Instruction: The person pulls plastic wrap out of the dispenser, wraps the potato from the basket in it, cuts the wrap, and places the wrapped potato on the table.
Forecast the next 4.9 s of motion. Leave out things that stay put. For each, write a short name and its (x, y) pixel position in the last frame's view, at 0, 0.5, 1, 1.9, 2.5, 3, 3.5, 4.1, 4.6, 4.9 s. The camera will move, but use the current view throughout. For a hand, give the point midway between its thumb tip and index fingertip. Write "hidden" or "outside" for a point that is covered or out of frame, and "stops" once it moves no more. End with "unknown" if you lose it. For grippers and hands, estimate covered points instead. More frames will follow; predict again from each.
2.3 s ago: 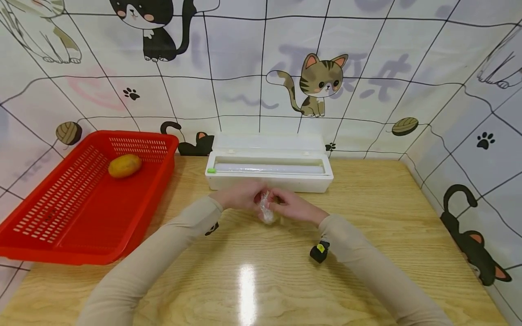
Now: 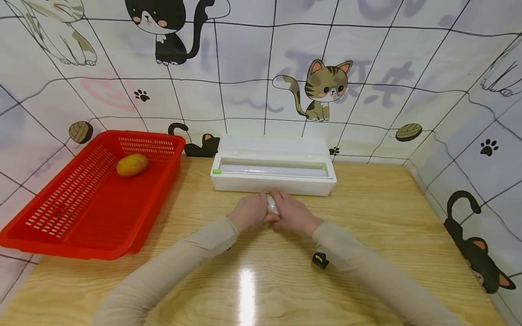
left hand: (274, 212) (276, 206) (268, 199) (269, 210) (271, 217) (270, 216) (273, 216) (273, 215) (269, 214) (268, 209)
right hand: (273, 209) (272, 208) (281, 200) (273, 220) (275, 217) (270, 216) (268, 215) (269, 216) (269, 212) (272, 211)

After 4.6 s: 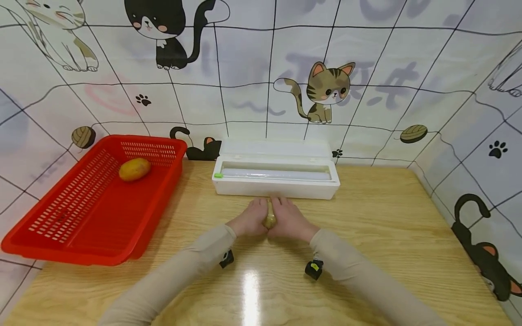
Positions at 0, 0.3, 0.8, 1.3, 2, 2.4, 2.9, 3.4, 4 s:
plastic-wrapped potato: (270, 218) (271, 217) (280, 214) (316, 213) (357, 205) (372, 194) (381, 191) stops
left hand: (271, 219) (270, 213) (256, 213) (239, 213) (233, 214) (231, 213) (230, 214) (231, 214) (232, 192)
right hand: (272, 216) (274, 215) (285, 216) (319, 213) (362, 205) (377, 199) (385, 190) (382, 193) (384, 189)

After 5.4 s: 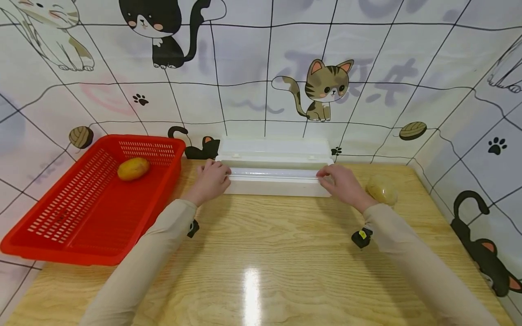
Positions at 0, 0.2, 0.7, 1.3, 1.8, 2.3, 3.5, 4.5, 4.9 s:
clear plastic wrap sheet: (273, 175) (273, 175) (272, 172) (272, 168) (271, 166) (273, 163) (272, 156) (274, 149) (275, 146)
left hand: (232, 177) (231, 174) (230, 169) (230, 162) (228, 156) (229, 150) (226, 133) (224, 116) (224, 109)
right hand: (322, 178) (321, 177) (322, 173) (321, 166) (322, 163) (324, 158) (327, 141) (334, 124) (337, 115)

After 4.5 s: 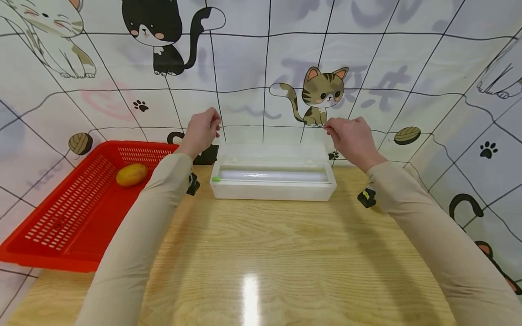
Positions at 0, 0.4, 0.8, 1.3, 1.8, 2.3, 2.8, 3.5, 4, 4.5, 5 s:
clear plastic wrap sheet: (272, 153) (274, 150) (274, 145) (274, 142) (275, 138) (275, 134) (276, 129) (277, 124) (278, 127) (281, 140) (282, 170)
left hand: (223, 122) (223, 114) (223, 107) (221, 98) (219, 89) (217, 79) (216, 68) (213, 57) (211, 66) (210, 94) (205, 153)
right hand: (331, 129) (333, 120) (335, 114) (338, 105) (342, 94) (345, 85) (351, 74) (359, 64) (362, 78) (378, 107) (381, 166)

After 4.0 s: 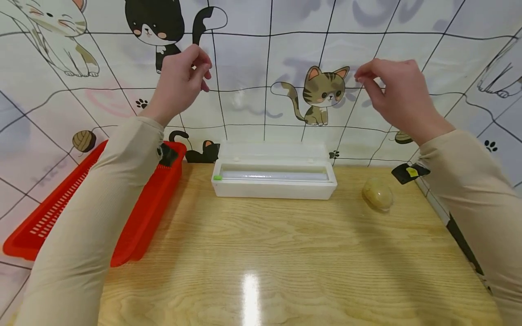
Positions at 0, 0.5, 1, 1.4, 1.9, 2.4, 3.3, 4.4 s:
clear plastic wrap sheet: (279, 126) (282, 138) (282, 168) (279, 201) (277, 230) (275, 236) stops
left hand: (213, 65) (212, 93) (207, 151) (207, 209) (217, 264) (218, 284) (219, 290) (208, 303)
right hand: (362, 77) (377, 106) (381, 164) (369, 231) (346, 272) (335, 291) (331, 293) (337, 295)

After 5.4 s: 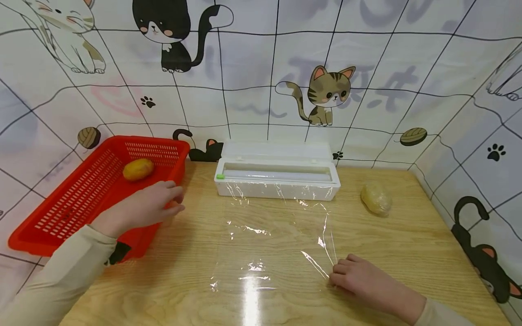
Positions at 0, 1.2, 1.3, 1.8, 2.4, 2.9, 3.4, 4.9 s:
yellow-brown potato: (138, 169) (141, 168) (141, 168) (143, 169) (137, 167) (145, 160) (165, 158) (274, 238)
left hand: (185, 210) (143, 168) (146, 170) (146, 167) (143, 166) (151, 161) (171, 158) (278, 239)

